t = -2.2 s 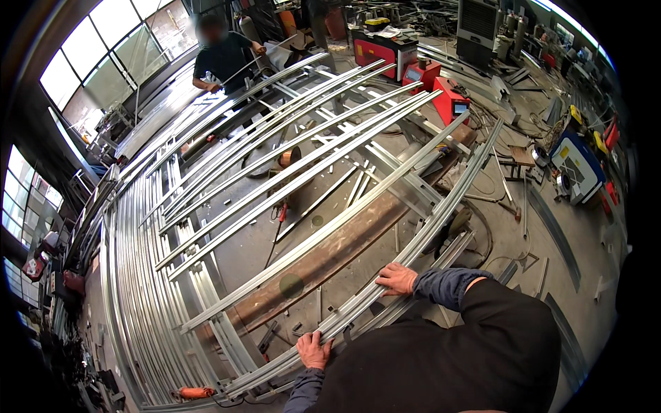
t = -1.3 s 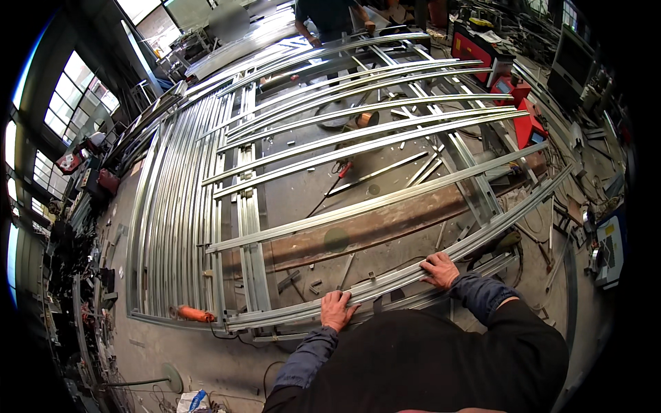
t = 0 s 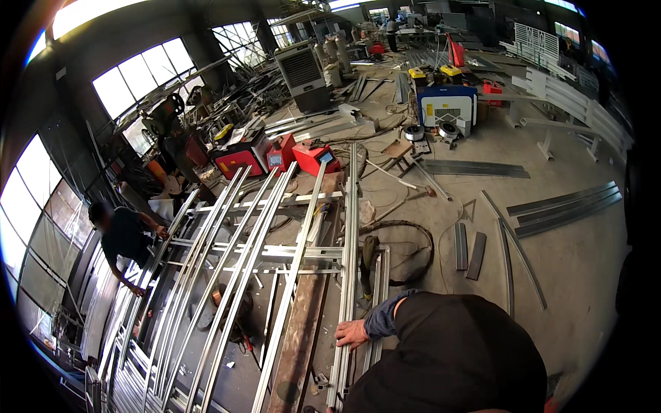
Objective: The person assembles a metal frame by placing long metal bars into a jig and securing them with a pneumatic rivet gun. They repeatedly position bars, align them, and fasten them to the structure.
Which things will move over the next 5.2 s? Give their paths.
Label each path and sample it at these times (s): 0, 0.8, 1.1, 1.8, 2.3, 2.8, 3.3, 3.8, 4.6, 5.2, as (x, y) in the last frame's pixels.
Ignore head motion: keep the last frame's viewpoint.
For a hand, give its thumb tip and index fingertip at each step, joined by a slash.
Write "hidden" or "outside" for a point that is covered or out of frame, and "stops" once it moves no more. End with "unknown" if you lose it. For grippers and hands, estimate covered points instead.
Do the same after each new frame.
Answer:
silver welding gun with yellow-taped handle and hose: (367, 277) (367, 277) (367, 277) (367, 277) (367, 277) (367, 277) (367, 277) (367, 277) (369, 289) (370, 301)
left hand: (345, 405)/(331, 403) (341, 399)/(327, 397) (342, 391)/(328, 389) (340, 394)/(325, 394) outside outside outside/(326, 410) outside/(325, 412) (399, 392)/(387, 401) (403, 386)/(394, 392)
right hand: (351, 351)/(337, 344) (343, 354)/(326, 345) (373, 355)/(358, 347) (455, 314)/(451, 307) (439, 312)/(436, 308) (451, 317)/(448, 314) (424, 319)/(419, 318) (382, 247)/(379, 242) (375, 298)/(377, 295) (372, 298)/(375, 294)

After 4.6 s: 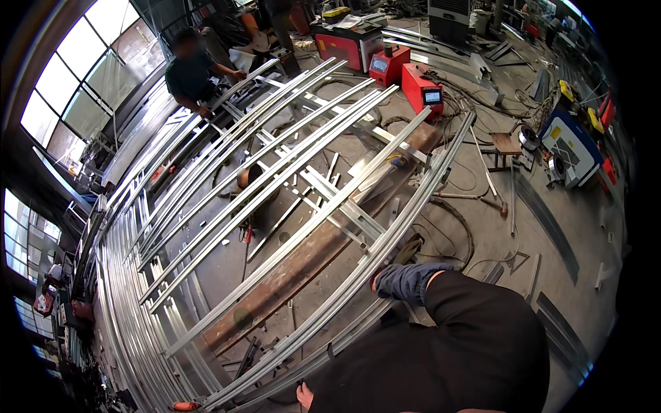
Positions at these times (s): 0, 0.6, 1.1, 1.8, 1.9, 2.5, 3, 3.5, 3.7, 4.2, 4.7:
silver welding gun with yellow-taped handle and hose: (380, 277) (370, 293) (358, 301) (344, 324) (343, 325) (326, 333) (321, 361) (322, 378) (314, 362) (296, 334) (232, 370)
left hand: (321, 387)/(308, 384) (329, 384)/(320, 381) (330, 380)/(323, 376) (339, 343)/(339, 340) (341, 336)/(341, 334) (336, 319)/(341, 315) (319, 357)/(335, 350) (328, 378)/(350, 370) (343, 389)/(344, 363) (254, 385)/(239, 381) (245, 391)/(229, 382)
right hand: (378, 291)/(381, 289) (374, 294)/(380, 289) (381, 297)/(381, 289) (392, 301)/(382, 296) (395, 300)/(385, 297) (429, 302)/(421, 266) (425, 343)/(429, 321) (368, 386)/(367, 367) (362, 395)/(354, 373) (318, 349)/(305, 324) (243, 376)/(244, 355)

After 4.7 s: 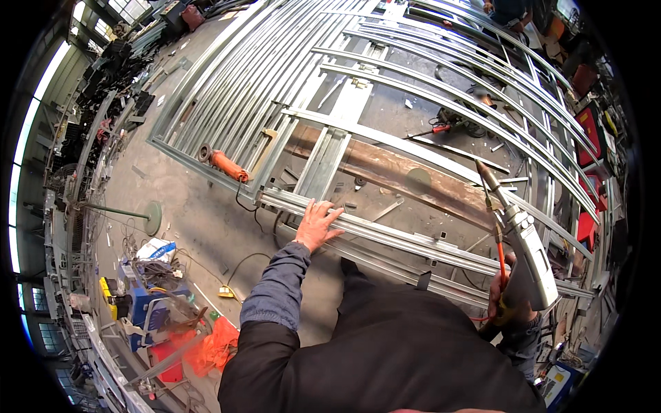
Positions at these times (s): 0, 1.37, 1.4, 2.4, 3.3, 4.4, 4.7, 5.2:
silver welding gun with yellow-taped handle and hose: (527, 263) (290, 233) (290, 233) (286, 236) (282, 233) (287, 235) stops
left hand: (342, 232)/(342, 208) (329, 237)/(336, 220) stops
right hand: (524, 277)/(505, 249) (302, 242)/(306, 230) (302, 242)/(306, 231) (298, 248)/(306, 235) (296, 247)/(301, 235) (299, 247)/(307, 235) stops

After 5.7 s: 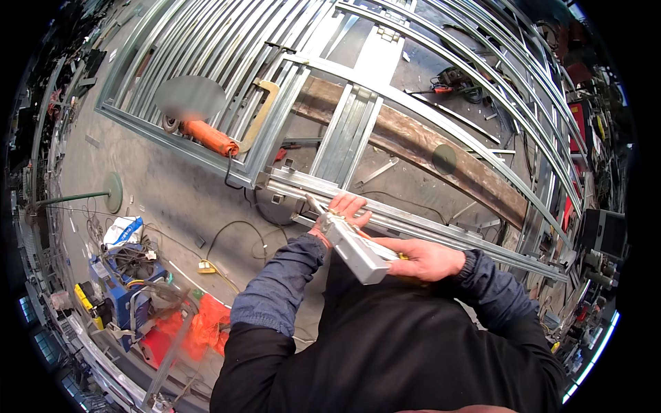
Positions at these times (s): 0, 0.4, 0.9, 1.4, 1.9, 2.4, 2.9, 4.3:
silver welding gun with yellow-taped handle and hose: (356, 251) (371, 181) (357, 173) (356, 170) (355, 170) (357, 173) (451, 194) (480, 294)
left hand: (360, 228)/(368, 214) (358, 223)/(368, 216) (356, 228)/(368, 219) (358, 228)/(368, 218) (355, 229)/(368, 220) (354, 228)/(367, 219) (353, 224)/(363, 216) (441, 246)/(452, 241)
right hand: (385, 268)/(367, 239) (396, 190)/(388, 203) (377, 176)/(378, 201) (377, 170)/(381, 201) (377, 170)/(382, 202) (379, 174)/(384, 205) (468, 215)/(456, 232) (492, 308)/(485, 289)

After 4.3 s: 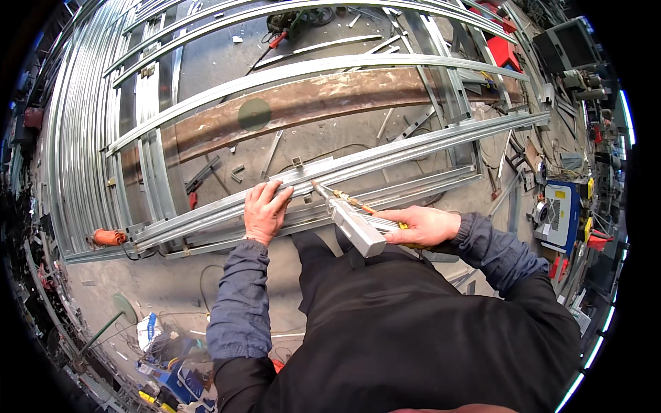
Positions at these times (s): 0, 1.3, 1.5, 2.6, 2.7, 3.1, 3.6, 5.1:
silver welding gun with yellow-taped handle and hose: (357, 229) (354, 232) (354, 232) (376, 224) (391, 212) (367, 149) (356, 139) (405, 121)
left hand: (288, 201)/(291, 189) (285, 202)/(288, 188) (283, 202)/(281, 182) (286, 203)/(280, 180) (287, 202)/(283, 180) (285, 208)/(284, 187) (285, 210)/(284, 189) (272, 213)/(274, 194)
right hand: (386, 240)/(373, 216) (385, 242)/(372, 217) (385, 241)/(373, 217) (408, 234)/(389, 212) (421, 218)/(398, 205) (390, 140)/(396, 160) (376, 128)/(394, 148) (431, 124)/(423, 148)

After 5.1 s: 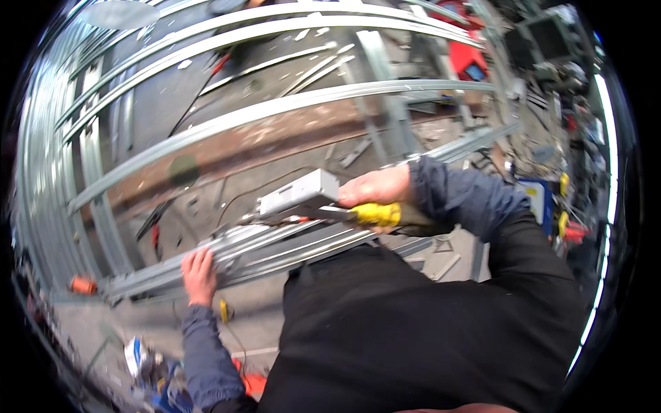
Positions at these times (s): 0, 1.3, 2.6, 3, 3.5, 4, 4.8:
silver welding gun with yellow-taped handle and hose: (308, 196) (472, 217) (446, 215) stops
left hand: (212, 269)/(210, 254) (393, 183)/(387, 165) (392, 186)/(398, 174) stops
right hand: (335, 201)/(334, 220) (486, 233)/(464, 226) (465, 227)/(452, 210) stops

